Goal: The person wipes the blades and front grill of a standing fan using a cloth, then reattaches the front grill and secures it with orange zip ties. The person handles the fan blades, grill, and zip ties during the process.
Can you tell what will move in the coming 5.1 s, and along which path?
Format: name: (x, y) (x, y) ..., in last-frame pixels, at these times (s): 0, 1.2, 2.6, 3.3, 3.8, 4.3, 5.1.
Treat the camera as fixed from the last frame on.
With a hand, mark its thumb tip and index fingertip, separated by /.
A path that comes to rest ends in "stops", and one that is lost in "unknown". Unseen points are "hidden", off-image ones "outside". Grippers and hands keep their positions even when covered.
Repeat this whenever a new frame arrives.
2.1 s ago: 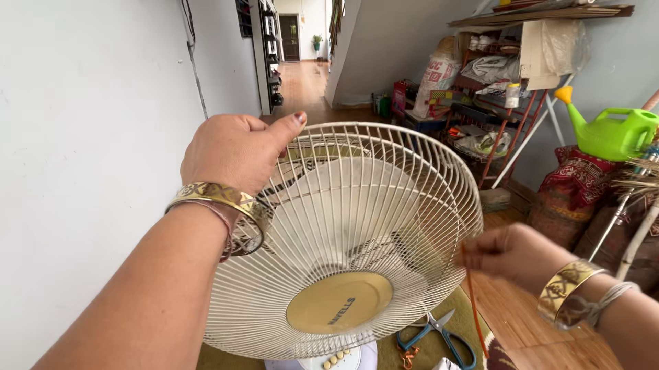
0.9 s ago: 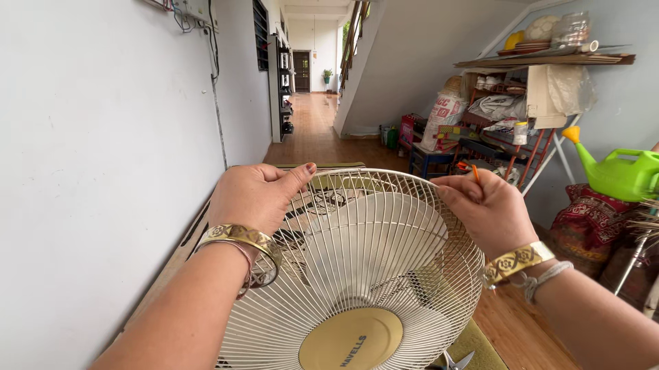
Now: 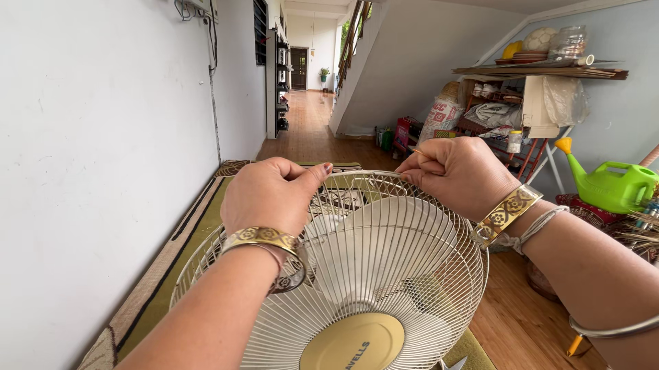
white wire front fan grill: (348, 288) (353, 299) (350, 308) (356, 301) (348, 296) (343, 299) (351, 298)
orange zip tie: (419, 154) (395, 149) (390, 147) (502, 257) (481, 325) (474, 276) (368, 134)
left hand: (329, 167)/(312, 189) (339, 173)/(311, 192) (248, 212)/(219, 191) (320, 251)/(262, 189) (317, 256)/(263, 196) (316, 256)/(262, 196) (288, 254)/(228, 212)
right hand: (408, 174)/(447, 176) (392, 174)/(428, 171) (396, 182)/(423, 173) (419, 173)/(455, 181) (457, 256)/(486, 257) (426, 236)/(466, 210) (345, 167)/(385, 165)

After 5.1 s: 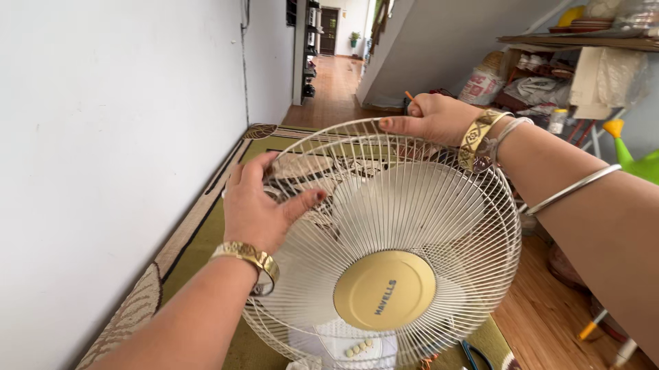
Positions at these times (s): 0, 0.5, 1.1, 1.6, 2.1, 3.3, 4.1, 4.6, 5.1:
white wire front fan grill: (379, 247) (373, 243) (379, 242) (377, 242) (367, 249) (355, 254) (379, 260) (377, 260) (374, 254)
orange zip tie: (410, 97) (396, 113) (374, 101) (402, 93) (431, 194) hidden (493, 267) (559, 267) (530, 206)
left hand: (327, 199)/(272, 158) (333, 216)/(278, 161) (323, 221)/(266, 182) (324, 218)/(262, 162) (320, 219)/(267, 179) (321, 219)/(268, 184) (245, 268)/(263, 289) (322, 136)/(300, 179) (390, 118)/(340, 161)
right hand: (384, 127)/(422, 129) (389, 143)/(405, 134) (368, 138)/(394, 120) (382, 159)/(426, 121) (400, 222)/(441, 234) (412, 219)/(438, 222) (470, 208)/(511, 205) (503, 258)/(507, 267) (473, 288)/(485, 297)

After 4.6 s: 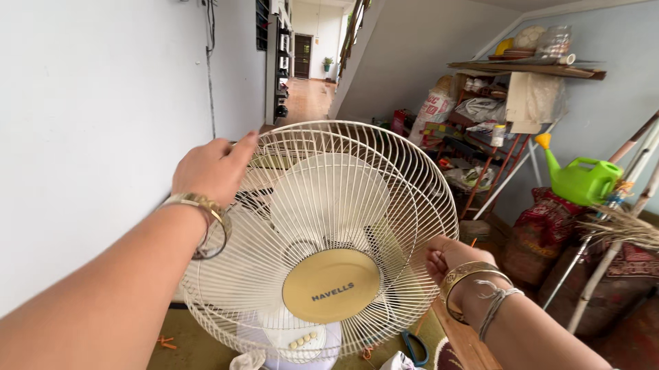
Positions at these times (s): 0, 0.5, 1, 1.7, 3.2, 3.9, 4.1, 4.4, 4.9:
white wire front fan grill: (314, 247) (313, 242) (315, 239) (312, 237) (316, 236) (312, 231) (309, 227) (305, 226) (314, 231)
orange zip tie: (474, 244) (444, 191) (412, 134) (462, 144) (449, 129) (443, 122) (424, 123) (398, 125) (358, 127)
left hand: (254, 133)/(239, 175) (314, 116)/(274, 156) (309, 119)/(272, 153) (304, 124)/(271, 151) (318, 126)/(288, 140) (305, 139)/(284, 139) (306, 139)/(282, 139) (301, 133)/(279, 137) (301, 132)/(285, 142)
right hand: (431, 241)/(433, 248) (411, 272)/(420, 279) (389, 144)/(391, 140) (363, 133)/(359, 129) (351, 134)/(348, 130) (352, 135)/(352, 134) (350, 136)/(354, 131) (349, 141)/(352, 133) (356, 139)/(357, 132)

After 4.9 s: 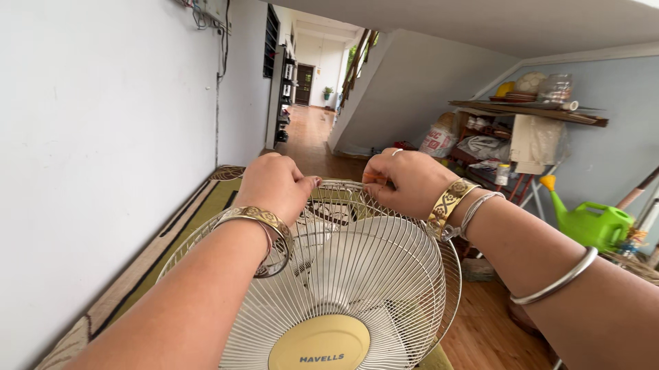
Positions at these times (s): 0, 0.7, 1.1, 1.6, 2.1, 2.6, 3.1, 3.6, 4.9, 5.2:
white wire front fan grill: (324, 288) (327, 285) (324, 279) (310, 281) (311, 279) (306, 280) (313, 280) stops
orange zip tie: (375, 178) (372, 178) (353, 190) (340, 186) (346, 189) (346, 188) (348, 194) (344, 192) hidden hidden
right hand: (372, 191)/(374, 182) (375, 190)/(364, 192) (363, 196)/(367, 204) (345, 191)/(354, 190) (352, 197)/(356, 201) (351, 191)/(358, 193) (352, 200)/(362, 205) (345, 200)/(355, 203) (341, 182)/(357, 172) (334, 172)/(350, 165)

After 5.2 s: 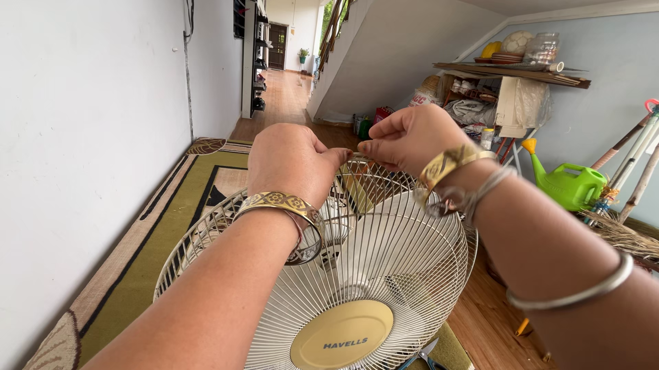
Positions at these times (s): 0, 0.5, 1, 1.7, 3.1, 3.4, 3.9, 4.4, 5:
white wire front fan grill: (348, 272) (343, 265) (357, 268) (361, 262) (366, 256) (365, 261) (357, 260) (363, 267) (364, 267)
orange zip tie: hidden (359, 167) (376, 103) (357, 134) hidden (383, 158) (383, 153) (380, 153) (375, 141)
left hand: (345, 155)/(325, 169) (344, 155)/(324, 169) (348, 158)/(326, 165) (366, 156)/(347, 164) (361, 154)/(346, 162) (362, 158)/(343, 163) (354, 253)/(314, 136) (354, 260)/(312, 151) (352, 263)/(326, 158)
right hand: (361, 149)/(374, 140) (372, 163)/(374, 136) (369, 124)/(384, 135) (362, 150)/(359, 160) (392, 168)/(389, 156) (394, 167)/(388, 157) (390, 163)/(389, 153) (391, 164)/(390, 159) (388, 163)/(393, 157)

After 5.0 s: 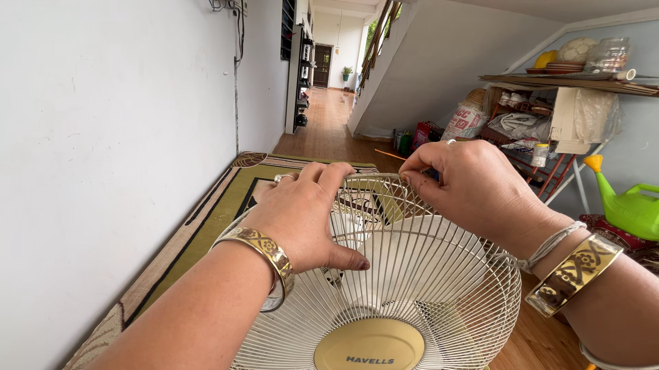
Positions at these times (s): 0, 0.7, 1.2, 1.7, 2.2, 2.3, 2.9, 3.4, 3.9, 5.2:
white wire front fan grill: (376, 283) (373, 283) (374, 283) (367, 281) (364, 282) (362, 282) (366, 284) (365, 282) (364, 285) (368, 280)
orange zip tie: (392, 156) (420, 142) (465, 226) (472, 251) (395, 181) (390, 176) (380, 171) (389, 176) (372, 174) hidden
left hand: (364, 278)/(344, 172) (364, 273)/(345, 167) (366, 269)/(345, 168) (366, 265)/(351, 162) (365, 264)/(365, 163) (364, 265)/(364, 165) (367, 268)/(360, 167) (365, 269)/(363, 169) (357, 275)/(357, 166) (356, 241)/(373, 192)
right hand: (404, 179)/(411, 173) (434, 159)/(440, 172) (433, 204)/(435, 207) (416, 201)/(423, 213) (400, 185)/(411, 189) (399, 185)/(409, 179) (391, 172)/(400, 163) (396, 173)/(393, 151) (389, 181)/(399, 143) (388, 197)/(401, 179)

